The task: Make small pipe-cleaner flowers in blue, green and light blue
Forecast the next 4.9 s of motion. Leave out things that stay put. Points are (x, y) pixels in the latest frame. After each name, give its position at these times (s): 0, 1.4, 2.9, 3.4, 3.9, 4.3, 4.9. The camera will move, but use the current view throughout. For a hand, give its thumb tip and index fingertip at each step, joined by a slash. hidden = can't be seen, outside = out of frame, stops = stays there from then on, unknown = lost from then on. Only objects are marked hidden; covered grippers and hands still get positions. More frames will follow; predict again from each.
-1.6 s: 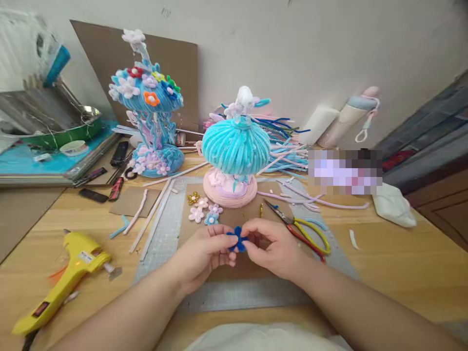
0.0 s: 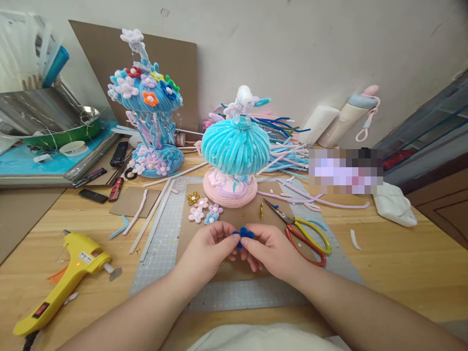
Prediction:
left hand: (245, 236)/(238, 237) (237, 243)/(232, 245) (241, 237)/(235, 240) (237, 243)/(236, 247) (237, 240)/(234, 244) (231, 244)/(229, 252) (234, 238)/(233, 242)

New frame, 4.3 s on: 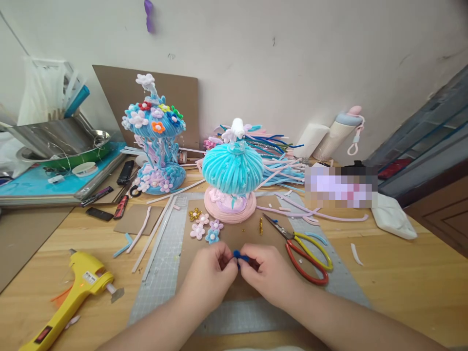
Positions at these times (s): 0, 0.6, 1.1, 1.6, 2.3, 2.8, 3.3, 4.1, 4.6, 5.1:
left hand: (233, 261)/(231, 269) (236, 255)/(235, 259) (236, 256)/(235, 266) (237, 252)/(234, 254) (235, 257)/(233, 260) (240, 255)/(239, 260) (228, 250)/(237, 247) (236, 266)/(248, 269) (205, 236)/(211, 228) unknown
right hand: (242, 261)/(250, 273) (242, 255)/(246, 267) (242, 256)/(248, 267) (242, 254)/(243, 263) (238, 255)/(242, 263) (239, 253)/(243, 262) (337, 215)/(330, 217) (308, 224)/(312, 231) (306, 222)/(303, 222) (297, 205)/(295, 202)

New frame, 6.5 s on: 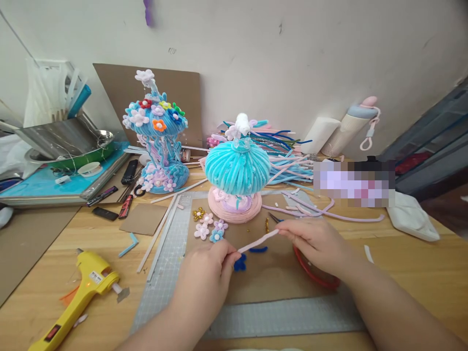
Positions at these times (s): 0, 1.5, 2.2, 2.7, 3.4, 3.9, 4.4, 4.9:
short pale pink pipe cleaner: (259, 241) (252, 262) (250, 267) (249, 265) (258, 262) (256, 264) (249, 258) (270, 319)
left hand: (232, 254)/(234, 262) (251, 263)/(248, 269) (244, 265)/(251, 274) (241, 262)/(248, 267) (247, 269)/(255, 276) (246, 269)/(253, 276) (243, 258)/(248, 266) (274, 299)/(272, 311)
right hand: (283, 231)/(275, 234) (264, 259)/(258, 264) (262, 278)/(252, 283) (260, 282)/(252, 287) (262, 260)/(256, 263) (260, 263)/(256, 269) (259, 277)/(259, 286) (267, 241)/(267, 249)

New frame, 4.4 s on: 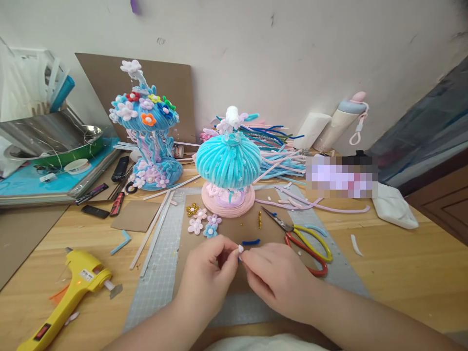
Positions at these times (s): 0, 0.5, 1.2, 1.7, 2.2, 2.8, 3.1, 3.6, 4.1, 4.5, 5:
short pale pink pipe cleaner: (241, 251) (259, 307) (258, 273) (243, 254) (241, 251) (248, 264) (249, 264) (250, 269) (254, 273) (250, 275) (246, 267)
left hand: (235, 251)/(239, 258) (263, 288)/(261, 299) (248, 287)/(249, 298) (244, 253)/(239, 259) (242, 248)/(240, 256) (237, 267)/(246, 266) (236, 271)/(248, 266) (237, 284)/(253, 279) (244, 283)/(254, 278) (241, 272)/(245, 279) (252, 279)/(254, 271)
right hand: (250, 268)/(250, 277) (258, 234)/(258, 241) (250, 275)/(255, 278) (249, 258)/(252, 266) (249, 261)/(237, 264) (248, 257)/(251, 269) (253, 265)/(251, 284) (255, 280)/(252, 275) (256, 282)/(256, 286) (247, 277)/(253, 276) (246, 268)/(252, 270)

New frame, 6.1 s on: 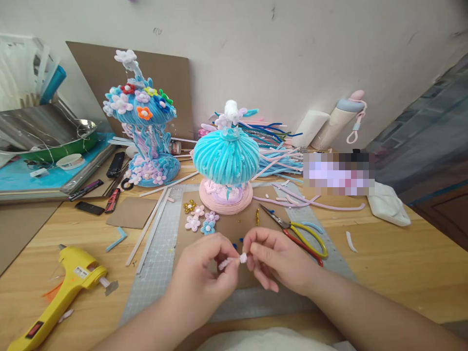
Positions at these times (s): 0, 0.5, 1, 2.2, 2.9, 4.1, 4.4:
short pale pink pipe cleaner: (242, 258) (248, 258) (245, 255) (242, 251) (243, 255) (242, 247) (243, 246)
left hand: (237, 261)/(238, 265) (238, 270)/(249, 262) (240, 275)/(248, 262) (235, 256)/(238, 262) (234, 259)/(240, 263) (250, 256)/(243, 252) (242, 249)/(240, 254)
right hand: (247, 251)/(246, 258) (247, 255)/(247, 262) (244, 252)/(245, 267) (242, 249)/(245, 261) (242, 255)/(247, 259) (253, 267)/(244, 271) (281, 239)/(289, 247)

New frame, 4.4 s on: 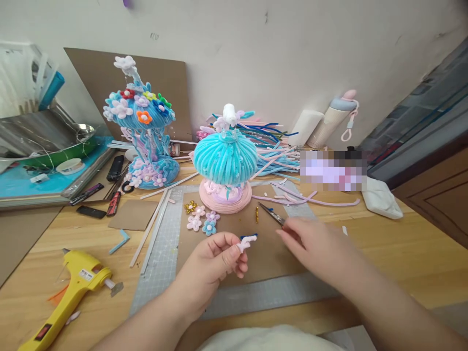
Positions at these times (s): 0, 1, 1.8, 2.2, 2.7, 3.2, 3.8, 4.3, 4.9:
short pale pink pipe cleaner: (244, 244) (283, 242) (299, 258) (298, 256) (301, 237) (298, 226) (223, 268) hidden hidden
scissors with red and yellow handles: (284, 223) (355, 285) (335, 305) (331, 302) (339, 281) (322, 252) (304, 219) stops
left hand: (243, 246)/(241, 251) (286, 249)/(280, 249) (306, 261)/(296, 270) (307, 258)/(295, 268) (310, 240)/(302, 244) (306, 226)/(297, 229) (227, 270)/(218, 273) unknown
right hand: (279, 236)/(288, 243) (366, 285)/(325, 303) (321, 322)/(325, 325) (318, 312)/(323, 325) (332, 273)/(328, 306) (312, 240)/(326, 276) (307, 243)/(306, 236) (324, 310)/(330, 331) (308, 279)/(305, 286)

